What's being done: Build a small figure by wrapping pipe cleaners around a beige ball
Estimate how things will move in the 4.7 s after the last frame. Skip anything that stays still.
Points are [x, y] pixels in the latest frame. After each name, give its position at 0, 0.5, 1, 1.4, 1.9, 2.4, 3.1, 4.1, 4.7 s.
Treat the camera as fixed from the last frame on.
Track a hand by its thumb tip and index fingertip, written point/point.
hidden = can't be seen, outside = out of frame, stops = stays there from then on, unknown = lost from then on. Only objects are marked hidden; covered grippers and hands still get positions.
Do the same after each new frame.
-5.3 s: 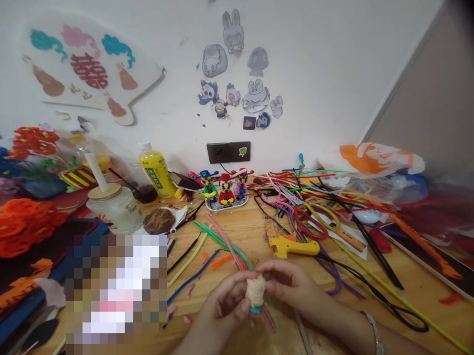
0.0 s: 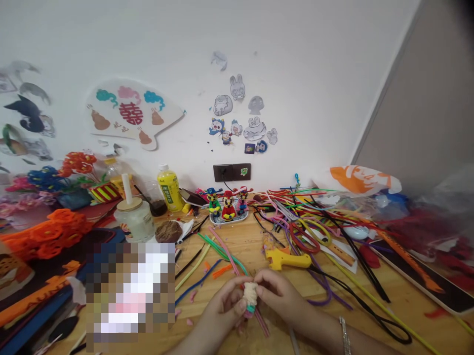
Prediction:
left hand: [251, 300]/[253, 283] [253, 307]/[255, 286] [252, 306]/[256, 287] [253, 305]/[256, 287] [254, 307]/[256, 289] [253, 304]/[254, 287] [253, 305]/[255, 286] [250, 301]/[249, 289] [248, 302]/[251, 297]
right hand: [254, 288]/[255, 294] [254, 292]/[258, 294] [258, 297]/[256, 292] [257, 300]/[256, 290] [254, 299]/[255, 291] [256, 298]/[251, 291] [256, 295]/[249, 289] [254, 292]/[250, 285] [254, 291]/[249, 284]

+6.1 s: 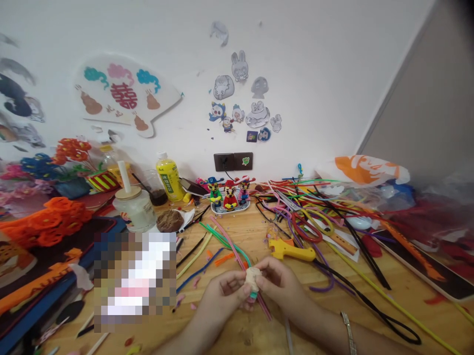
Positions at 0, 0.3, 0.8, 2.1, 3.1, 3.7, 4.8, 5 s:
beige, teal and pink pipe cleaner figure: [253, 282] [252, 287] [254, 294] [254, 279] [253, 284] [249, 276] [251, 287] [250, 285]
left hand: [257, 289]/[257, 283] [259, 292]/[257, 289] [258, 301]/[254, 298] [250, 280]/[256, 289] [253, 280]/[251, 288] [245, 269]/[247, 281] [249, 276]/[246, 291] [249, 274]/[244, 288]
right hand: [254, 279]/[254, 278] [255, 286]/[256, 285] [255, 289]/[255, 285] [259, 278]/[257, 274] [256, 288]/[252, 282] [267, 266]/[257, 264] [275, 254]/[275, 272] [283, 242]/[285, 261]

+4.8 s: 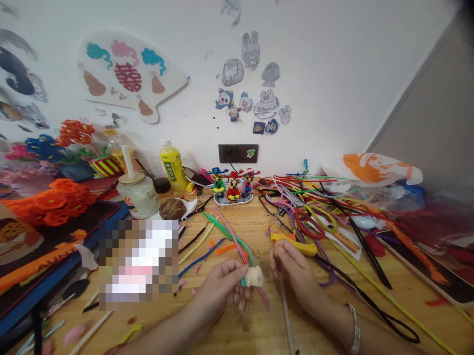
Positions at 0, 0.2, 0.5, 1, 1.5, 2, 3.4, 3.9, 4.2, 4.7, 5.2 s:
left hand: [251, 267]/[246, 280] [250, 265]/[245, 278] [247, 261]/[244, 273] [254, 280]/[251, 267] [251, 280]/[253, 275] [249, 281]/[251, 275] [254, 287]/[251, 275] [253, 289]/[252, 278] [251, 286]/[251, 278] [253, 287]/[251, 268] [251, 278]/[253, 268]
right hand: [277, 247]/[276, 264] [286, 236]/[286, 254] [258, 284]/[252, 265] [259, 276]/[256, 268] [258, 279]/[255, 272] [259, 280]/[255, 271] [258, 285]/[253, 275] [258, 279]/[253, 270] [257, 280]/[251, 267] [258, 280]/[254, 267] [257, 276]/[253, 266]

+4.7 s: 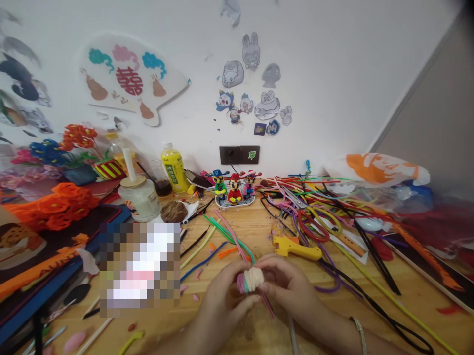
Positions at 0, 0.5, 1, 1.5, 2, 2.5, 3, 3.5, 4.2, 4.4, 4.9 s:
left hand: [256, 293]/[254, 273] [254, 284]/[255, 273] [252, 285]/[255, 277] [251, 289]/[255, 281] [252, 290]/[255, 277] [248, 283]/[251, 288] [250, 286]/[253, 271] [253, 283]/[255, 283] [253, 279]/[251, 264] [257, 288]/[259, 266] [256, 287]/[261, 265]
right hand: [261, 286]/[257, 272] [259, 282]/[256, 271] [261, 280]/[256, 272] [260, 281]/[253, 270] [259, 277]/[253, 271] [256, 279]/[249, 269] [258, 278]/[252, 269] [258, 282]/[254, 270] [260, 281]/[263, 277] [260, 277]/[264, 277] [262, 284]/[254, 277]

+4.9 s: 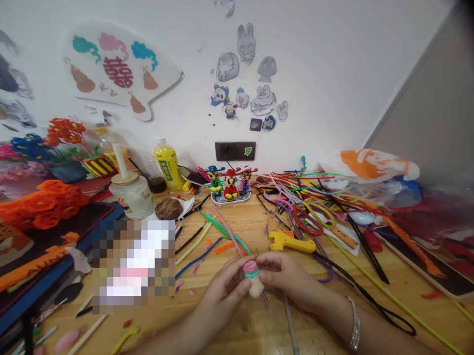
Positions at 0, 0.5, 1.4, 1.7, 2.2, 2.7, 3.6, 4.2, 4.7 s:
beige, teal and pink pipe cleaner figure: [253, 278] [254, 278] [251, 276] [249, 272] [250, 269] [245, 274] [244, 272] [248, 272] [248, 271]
left hand: [251, 280]/[257, 259] [249, 280]/[258, 255] [251, 278]/[257, 253] [249, 276]/[255, 253] [250, 291]/[249, 250] [243, 280]/[251, 268] [242, 281]/[252, 260] [249, 283]/[254, 253] [247, 283]/[253, 251]
right hand: [257, 277]/[249, 271] [258, 280]/[250, 269] [253, 280]/[254, 272] [252, 275]/[252, 268] [255, 262]/[249, 272] [244, 289]/[243, 286] [254, 277]/[249, 263] [255, 267]/[251, 273] [259, 271]/[247, 272]

